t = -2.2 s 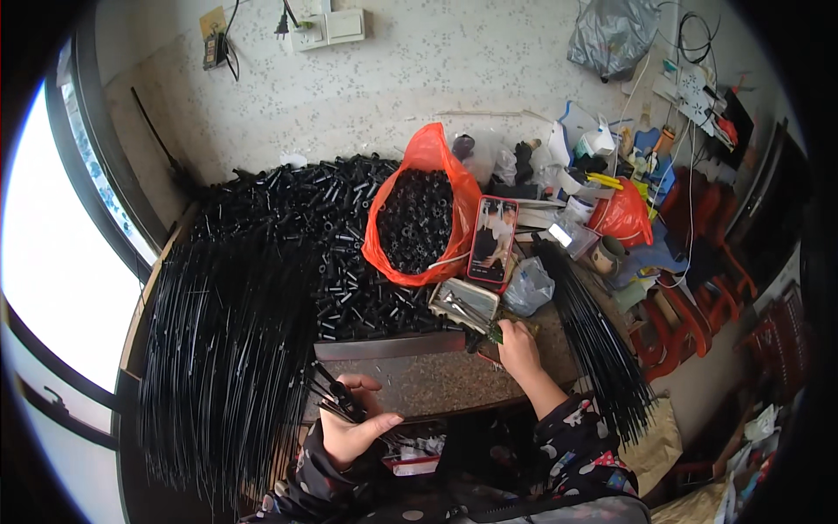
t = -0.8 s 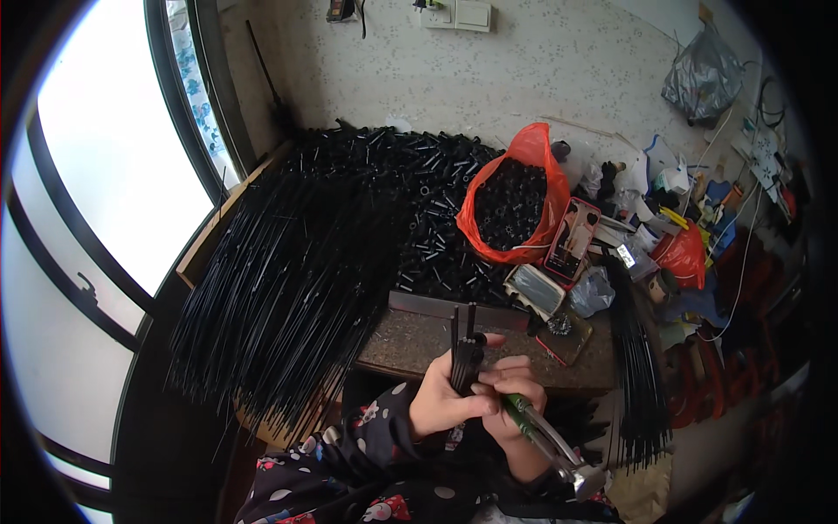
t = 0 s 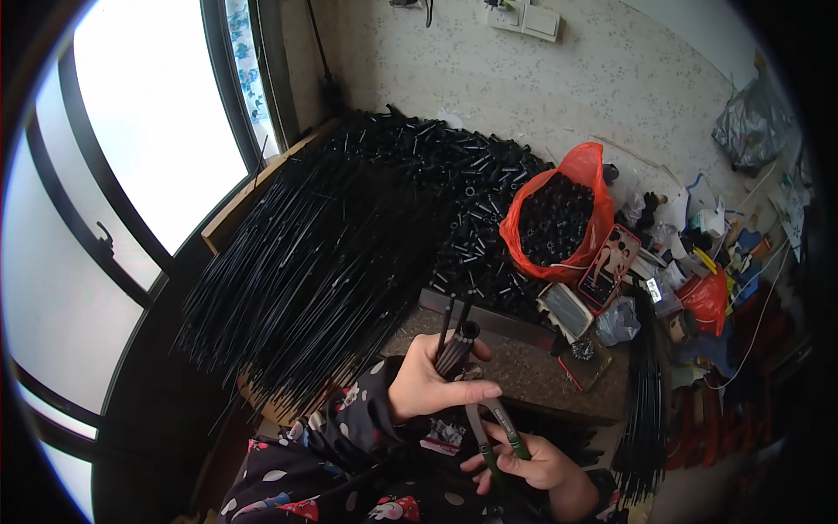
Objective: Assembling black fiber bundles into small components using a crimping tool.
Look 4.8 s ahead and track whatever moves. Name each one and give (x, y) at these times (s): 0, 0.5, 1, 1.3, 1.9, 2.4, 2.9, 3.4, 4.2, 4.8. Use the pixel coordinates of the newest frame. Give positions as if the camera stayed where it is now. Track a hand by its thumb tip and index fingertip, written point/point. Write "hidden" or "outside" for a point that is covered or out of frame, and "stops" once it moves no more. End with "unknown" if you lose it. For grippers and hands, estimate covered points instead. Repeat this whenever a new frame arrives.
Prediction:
green-handled crimping pliers: (490, 419) (501, 420) (498, 410) (539, 376) stops
bundle of black fiber ribs: (456, 348) (470, 359) (450, 351) (452, 381) (540, 405) (504, 411) (517, 388) (551, 366) (511, 390) (502, 417)
small black plastic cap: hidden hidden hidden hidden hidden hidden hidden hidden (520, 374) (508, 402)
left hand: (495, 392)/(488, 357) (503, 392)/(491, 367) (499, 386)/(490, 362) (482, 405)/(469, 392) (398, 367)/(417, 376) (490, 405)/(486, 399) (526, 390)/(535, 370) (552, 294)/(557, 283) (510, 370)/(523, 361) (498, 401)/(508, 386)
right hand: (501, 452)/(481, 423) (502, 445)/(499, 428) (501, 436)/(498, 417) (538, 400)/(556, 393) (682, 424)/(676, 368) (557, 403)/(552, 390) (534, 391)/(534, 380) (563, 363)/(559, 356) (523, 397)/(523, 384) (515, 411)/(512, 389)

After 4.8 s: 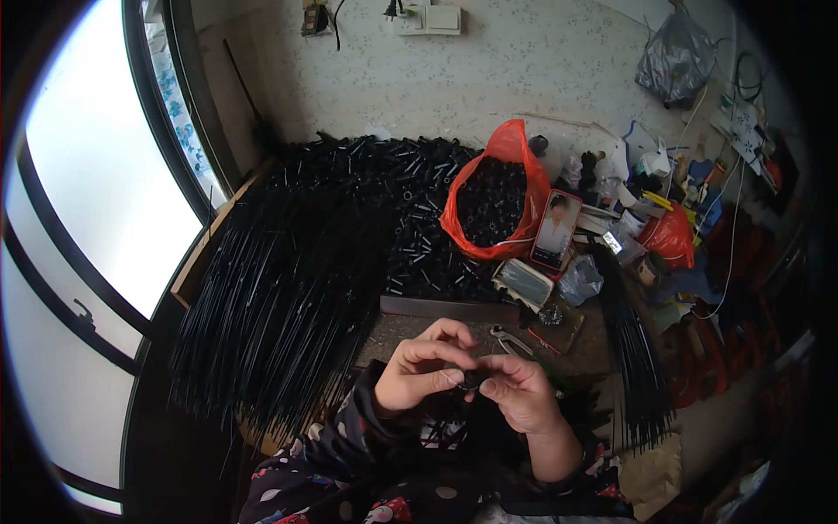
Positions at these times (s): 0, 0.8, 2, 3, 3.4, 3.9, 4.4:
green-handled crimping pliers: (516, 347) (516, 347) (517, 353) (454, 403) (458, 379) (473, 385) (470, 393)
bundle of black fiber ribs: (470, 393) (466, 382) (434, 396) (387, 380) (375, 363) (399, 360) (408, 358)
small black plastic cap: (471, 377) (473, 370) (427, 389) (390, 368) (371, 356) (397, 353) (406, 351)
left hand: (461, 378)/(465, 362) (483, 382)/(473, 362) (456, 402)/(449, 403) (380, 350)/(420, 339) (397, 354)/(414, 340) (445, 387)/(435, 342) (454, 387)/(443, 345)
right hand: (482, 384)/(473, 365) (486, 380)/(486, 370) (526, 395)/(524, 368) (498, 432)/(493, 424) (483, 399)/(490, 366) (498, 414)/(498, 393) (479, 424)/(482, 407)

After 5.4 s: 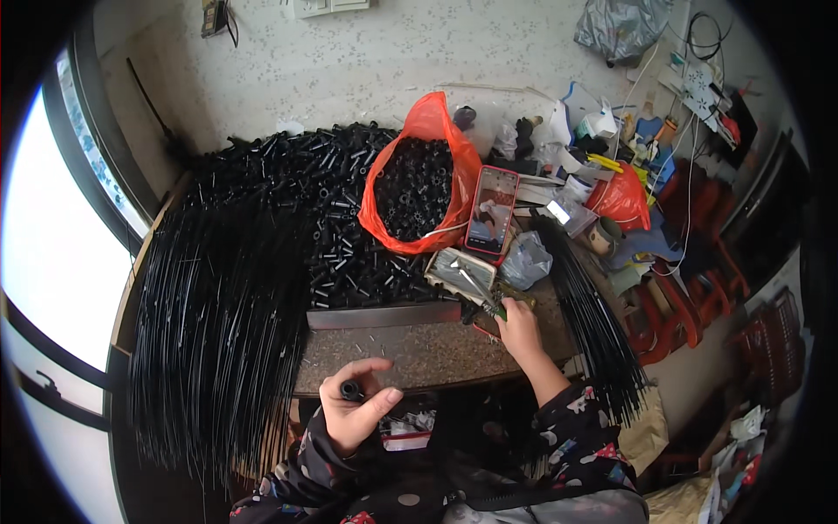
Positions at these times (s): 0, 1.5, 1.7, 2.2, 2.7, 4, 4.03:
green-handled crimping pliers: (479, 291) (497, 361) (499, 404) (415, 423) (411, 423) (442, 361) (442, 361)
bundle of black fiber ribs: (354, 393) (396, 418) (400, 424) (345, 397) (339, 399) (350, 396) (367, 369)
small black plastic cap: (350, 389) (394, 411) (397, 420) (340, 390) (335, 394) (187, 349) (204, 305)
left hand: (394, 393)/(382, 365) (439, 421)/(399, 361) (442, 444)/(420, 367) (393, 410)/(380, 379) (381, 399)/(366, 377) (196, 383)/(204, 315) (207, 374)/(199, 295)
right hand: (495, 317)/(501, 303) (414, 411)/(433, 396) (409, 419)/(437, 397) (440, 453)/(417, 425) (433, 450)/(421, 430) (447, 413)/(449, 368) (456, 407)/(462, 361)

